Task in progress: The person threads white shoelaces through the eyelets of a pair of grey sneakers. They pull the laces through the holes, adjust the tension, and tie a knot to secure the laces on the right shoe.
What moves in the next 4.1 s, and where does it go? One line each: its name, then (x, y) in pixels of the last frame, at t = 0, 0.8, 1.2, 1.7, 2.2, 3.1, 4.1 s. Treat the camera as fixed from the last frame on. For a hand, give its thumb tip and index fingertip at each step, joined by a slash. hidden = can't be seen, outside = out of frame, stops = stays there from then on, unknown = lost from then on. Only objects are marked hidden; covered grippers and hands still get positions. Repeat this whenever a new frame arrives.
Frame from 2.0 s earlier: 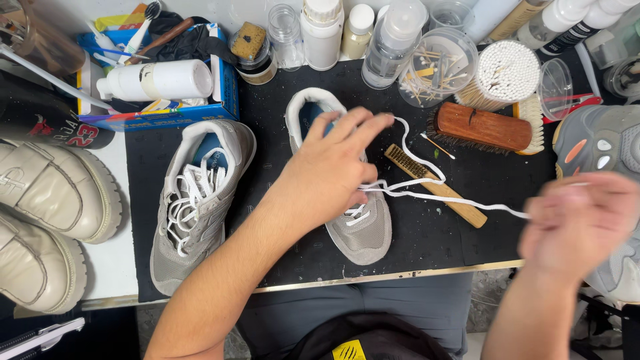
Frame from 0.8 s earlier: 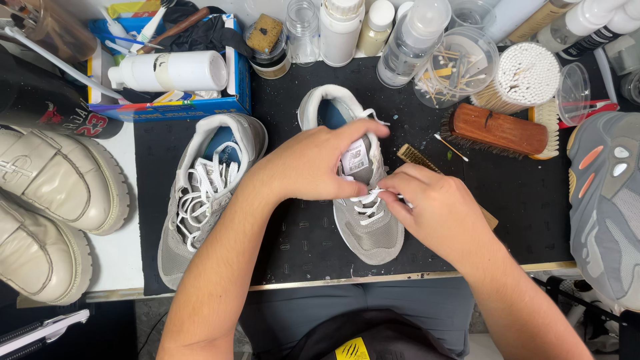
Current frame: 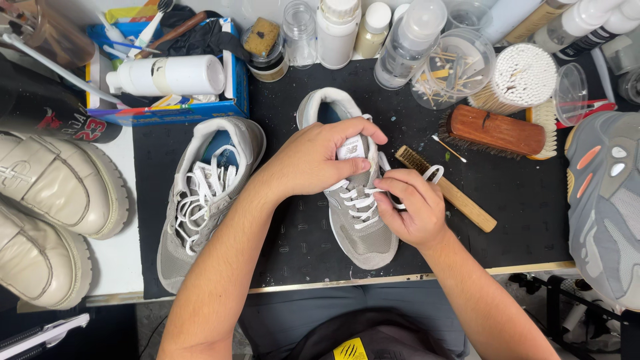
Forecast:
white shoelace: (362, 200) (362, 205) (360, 206) (361, 203) (360, 207) (364, 191) (372, 191)
left hand: (367, 168)/(380, 141) (347, 202)/(385, 142) (347, 197)/(382, 137) (349, 196)/(382, 145) (351, 197)/(374, 150) (354, 177)/(367, 142) (358, 199)/(356, 188)
right hand: (377, 190)/(381, 183) (370, 199)/(377, 186) (367, 191)/(375, 188) (361, 175)/(375, 170) (366, 189)/(372, 186) (419, 180)/(418, 177) (388, 186)/(398, 174)

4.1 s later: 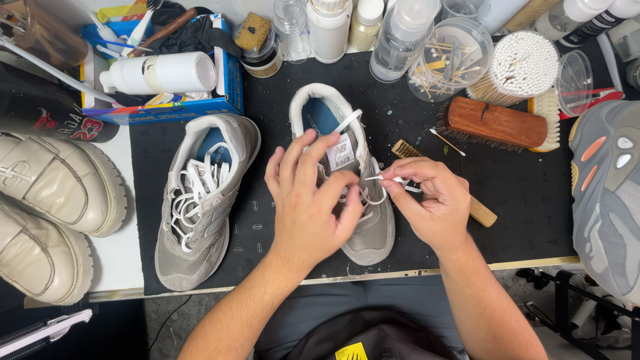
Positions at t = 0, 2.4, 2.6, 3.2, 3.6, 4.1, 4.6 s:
white shoelace: (370, 188) (317, 181) (322, 182) (347, 194) (352, 194) stops
left hand: (355, 197)/(353, 186) (23, 109)/(0, 103) (230, 126)/(213, 111) (341, 184)/(327, 141) (331, 192)/(329, 181) (350, 185)/(343, 178) (346, 170)/(336, 165)
right hand: (387, 183)/(397, 171) (371, 176)/(356, 170) (364, 186)/(355, 155) (339, 221)/(366, 141) (341, 224)/(363, 142) stops

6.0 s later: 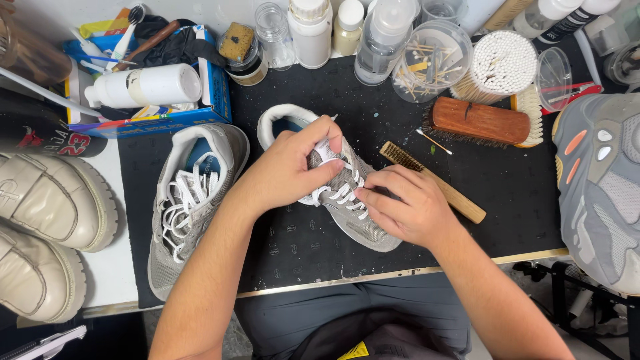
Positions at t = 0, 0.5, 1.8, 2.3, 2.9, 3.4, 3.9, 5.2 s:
white shoelace: (343, 190) (346, 198) (327, 192) (327, 186) (317, 195) (318, 195) (341, 205) (336, 206)
left hand: (341, 167)/(332, 152) (330, 167)/(321, 159) (296, 169)/(302, 171) (259, 179)/(270, 185) (219, 240)/(212, 231) (193, 234)/(181, 226) (286, 235)/(281, 216) (324, 219)/(319, 204)
right hand: (368, 203)/(361, 193) (346, 233)/(370, 172) (362, 185)/(364, 166) (355, 190)/(360, 183) (358, 221)/(369, 188) (357, 232)/(359, 228) (421, 217)/(421, 205) (354, 191)/(343, 183)

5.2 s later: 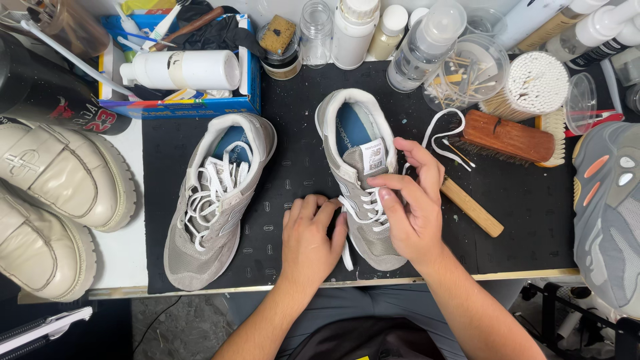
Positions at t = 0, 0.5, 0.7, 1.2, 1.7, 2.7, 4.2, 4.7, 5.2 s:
grey sneaker: (368, 178) (371, 179) (380, 178) (379, 179) (379, 180) (387, 185) (377, 178) (389, 175) (384, 165)
white shoelace: (371, 203) (371, 203) (371, 203) (378, 206) (381, 205) (396, 193) (398, 189) (410, 183) (416, 171)
left hand: (342, 217)/(340, 202) (348, 227)/(346, 193) (350, 215)/(347, 198) (356, 199)/(332, 198) (370, 192)/(367, 173) (370, 177)/(380, 168) (371, 191)/(369, 182) (385, 182)/(383, 174) (375, 165)/(376, 154)
right hand: (381, 192)/(372, 183) (361, 200)/(375, 187) (370, 199)/(383, 185) (389, 189)/(380, 181) (382, 191)/(375, 181) outside (410, 173)/(415, 167) (423, 178)/(429, 176) (430, 165)/(434, 161)

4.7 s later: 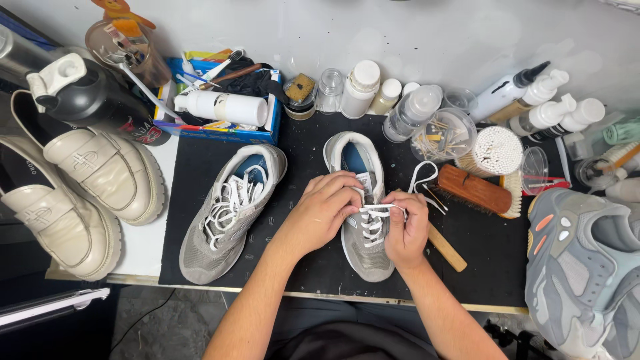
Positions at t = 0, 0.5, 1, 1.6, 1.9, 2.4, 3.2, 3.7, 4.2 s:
grey sneaker: (361, 205) (355, 198) (359, 191) (360, 194) (360, 194) (360, 194) (360, 194) (360, 194) (356, 191)
white shoelace: (372, 213) (371, 205) (375, 201) (369, 208) (357, 201) (329, 215) (373, 233) (363, 216) (368, 211)
left hand: (358, 212)/(355, 205) (347, 199)/(347, 189) (377, 174)/(371, 146) (312, 199)/(317, 199) (248, 218)/(237, 205) (388, 245)/(385, 200) (369, 278)/(375, 275) (365, 250)/(367, 245) (364, 194)/(364, 181)
right hand: (391, 204)/(396, 202) (395, 192)/(398, 189) (398, 190)/(401, 185) (424, 198)/(421, 181) (402, 187)/(396, 173) (404, 205)/(400, 194) (523, 182)/(526, 167) (433, 187)/(429, 176) (387, 191)/(386, 183)

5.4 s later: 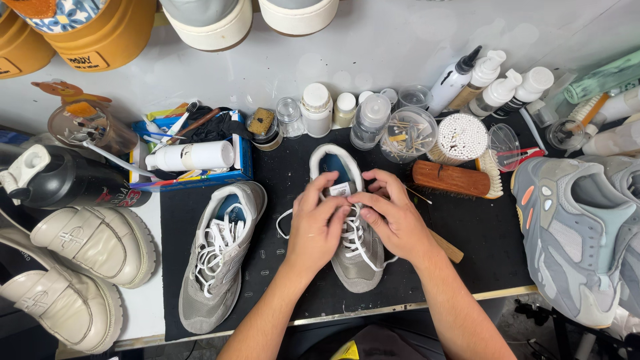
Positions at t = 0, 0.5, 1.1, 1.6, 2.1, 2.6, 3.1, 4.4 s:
white shoelace: (352, 230) (341, 216) (338, 219) (343, 221) (352, 222) (345, 219) (349, 220) (344, 217)
left hand: (344, 208)/(343, 202) (98, 196)/(99, 197) (267, 177)/(259, 166) (345, 193)/(338, 189) (343, 219)/(341, 206) (338, 208)/(333, 201) (338, 203)/(329, 192) (322, 200)/(316, 188)
right hand: (361, 212)/(353, 200) (359, 201)/(355, 200) (361, 200)/(359, 178) (338, 246)/(364, 179) (339, 243)/(366, 178) (338, 242)/(366, 179) (370, 221)/(364, 200) (347, 211)/(342, 182)

